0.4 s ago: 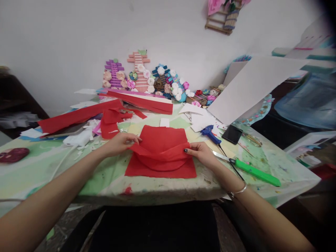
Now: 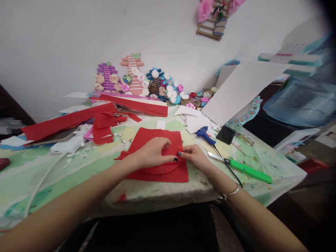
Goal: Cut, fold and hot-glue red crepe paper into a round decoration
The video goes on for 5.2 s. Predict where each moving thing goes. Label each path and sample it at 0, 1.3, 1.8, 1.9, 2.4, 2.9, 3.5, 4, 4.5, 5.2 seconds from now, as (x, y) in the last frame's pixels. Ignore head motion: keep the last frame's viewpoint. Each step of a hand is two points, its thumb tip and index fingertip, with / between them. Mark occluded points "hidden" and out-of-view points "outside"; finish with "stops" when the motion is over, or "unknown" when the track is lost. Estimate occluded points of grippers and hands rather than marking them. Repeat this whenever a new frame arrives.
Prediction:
gold-handled scissors: (244, 139) hidden hidden hidden (199, 163) (187, 161) (185, 160) (181, 160) (180, 161) (176, 160)
left hand: (173, 156)/(169, 147) (174, 154)/(170, 158) (170, 152)/(161, 159) (170, 153)/(160, 159) (170, 155)/(166, 160) (169, 154)/(169, 158) (169, 153)/(169, 157) (169, 153)/(168, 157) (169, 152)/(169, 156) (168, 151)/(169, 154)

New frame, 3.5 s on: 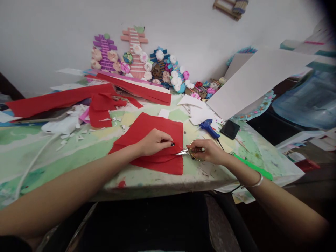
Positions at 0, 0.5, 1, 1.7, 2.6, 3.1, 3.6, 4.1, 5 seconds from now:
gold-handled scissors: (188, 151) (185, 151) (183, 152) (180, 151) (176, 151) (172, 148) (169, 149) (169, 149) (161, 150)
left hand: (173, 143)/(172, 147) (173, 143)/(172, 147) (173, 142)/(172, 146) (172, 140)/(172, 144) (172, 138)/(171, 143) (163, 157)/(164, 151) (150, 158)/(153, 159) (150, 150)/(154, 152) (149, 162)/(154, 160)
right hand: (195, 155)/(188, 151) (191, 155)/(186, 152) (188, 154)/(184, 153) (184, 152)/(183, 151) (181, 152)/(178, 150) (183, 156)/(172, 149) (182, 152)/(171, 148) (177, 154)/(173, 149) (172, 157)/(166, 150)

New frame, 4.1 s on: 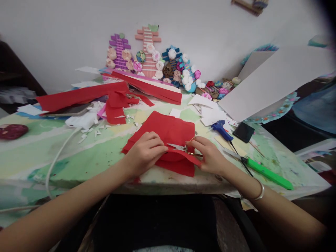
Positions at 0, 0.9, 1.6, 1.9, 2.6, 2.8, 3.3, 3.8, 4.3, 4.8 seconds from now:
gold-handled scissors: (186, 149) (179, 149) (177, 153) (176, 153) (174, 156) (172, 155) (169, 153) (166, 152) (171, 155) (162, 150)
left hand: (166, 149)/(169, 151) (165, 161)/(169, 159) (165, 166)/(170, 161) (166, 165)/(170, 159) (158, 165)/(165, 153) (150, 161)/(156, 156) (151, 160)/(158, 156) (146, 162)/(154, 156) (151, 136)/(157, 138) (156, 156)/(159, 156)
right hand: (191, 154)/(186, 149) (185, 157)/(179, 149) (185, 158)/(177, 151) (182, 158)/(179, 153) (181, 162)/(176, 155) (182, 164)/(175, 154) (181, 161)/(171, 151) (177, 163)/(168, 151) (175, 161)/(176, 156) (167, 158)/(166, 151)

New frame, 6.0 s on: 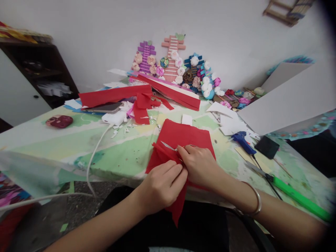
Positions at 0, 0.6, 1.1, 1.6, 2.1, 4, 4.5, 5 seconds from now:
red crepe paper sheet with round disc: (184, 149) (184, 150) (185, 150) (183, 153) (183, 153) (185, 154) (194, 147) (191, 124)
gold-handled scissors: (176, 150) (172, 148) (174, 149) (175, 152) (167, 150) (297, 181) (301, 183) (301, 183)
red crepe paper offcut: hidden hidden hidden (138, 130) (127, 110) (108, 123) stops
left hand: (183, 173)/(188, 171) (179, 177)/(186, 172) (171, 178)/(181, 171) (130, 121)/(130, 118) (125, 122)/(121, 121) (189, 122)/(180, 122) (199, 117)/(192, 117) (182, 102)/(176, 105)
right hand: (185, 160)/(180, 153) (181, 157)/(176, 152) (181, 153)/(179, 151) (182, 159)/(180, 152) (169, 153)/(173, 153) (310, 187)/(298, 180) (294, 188)/(288, 180) (227, 145)/(221, 135)

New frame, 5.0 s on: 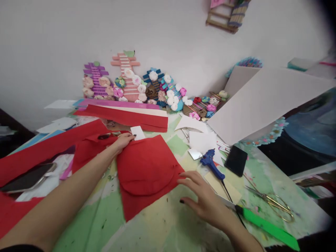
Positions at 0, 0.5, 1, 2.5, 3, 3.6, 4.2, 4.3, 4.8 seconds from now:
red crepe paper sheet with round disc: (147, 169) (152, 157) (152, 156) (153, 153) stops
left hand: (140, 135)/(134, 139) (134, 136)/(131, 140) (132, 138)/(131, 140) (143, 179)/(146, 177) (146, 176)/(146, 180) (149, 175)/(146, 178) (151, 176)/(147, 178) (152, 176)/(148, 178) (151, 174)/(149, 174)
right hand: (185, 196)/(177, 184) (158, 195)/(149, 186) (165, 182)/(155, 181) (166, 176)/(164, 177) (166, 175)/(163, 175) (164, 172)/(163, 174) (164, 168)/(162, 171) stops

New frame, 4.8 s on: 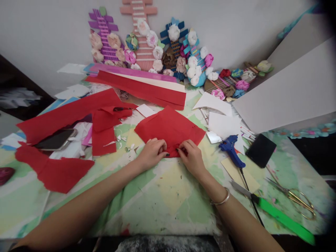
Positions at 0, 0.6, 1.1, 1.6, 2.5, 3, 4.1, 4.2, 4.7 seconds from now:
blue hot glue gun: (230, 148) (230, 148) (229, 146) (239, 152) (178, 162) (174, 165) (180, 169) (181, 169) (190, 169)
left hand: (167, 152)/(164, 151) (173, 167)/(172, 170) (174, 173)/(175, 171) (175, 177)/(175, 174) (174, 186)/(176, 179) stops
right hand: (181, 148)/(180, 151) (231, 151)/(232, 147) (229, 154)/(233, 153) (223, 159)/(225, 154) (177, 168)/(181, 170) (173, 170)/(177, 173) (178, 174)/(180, 177) (179, 174)/(181, 177) (189, 174)/(195, 180)

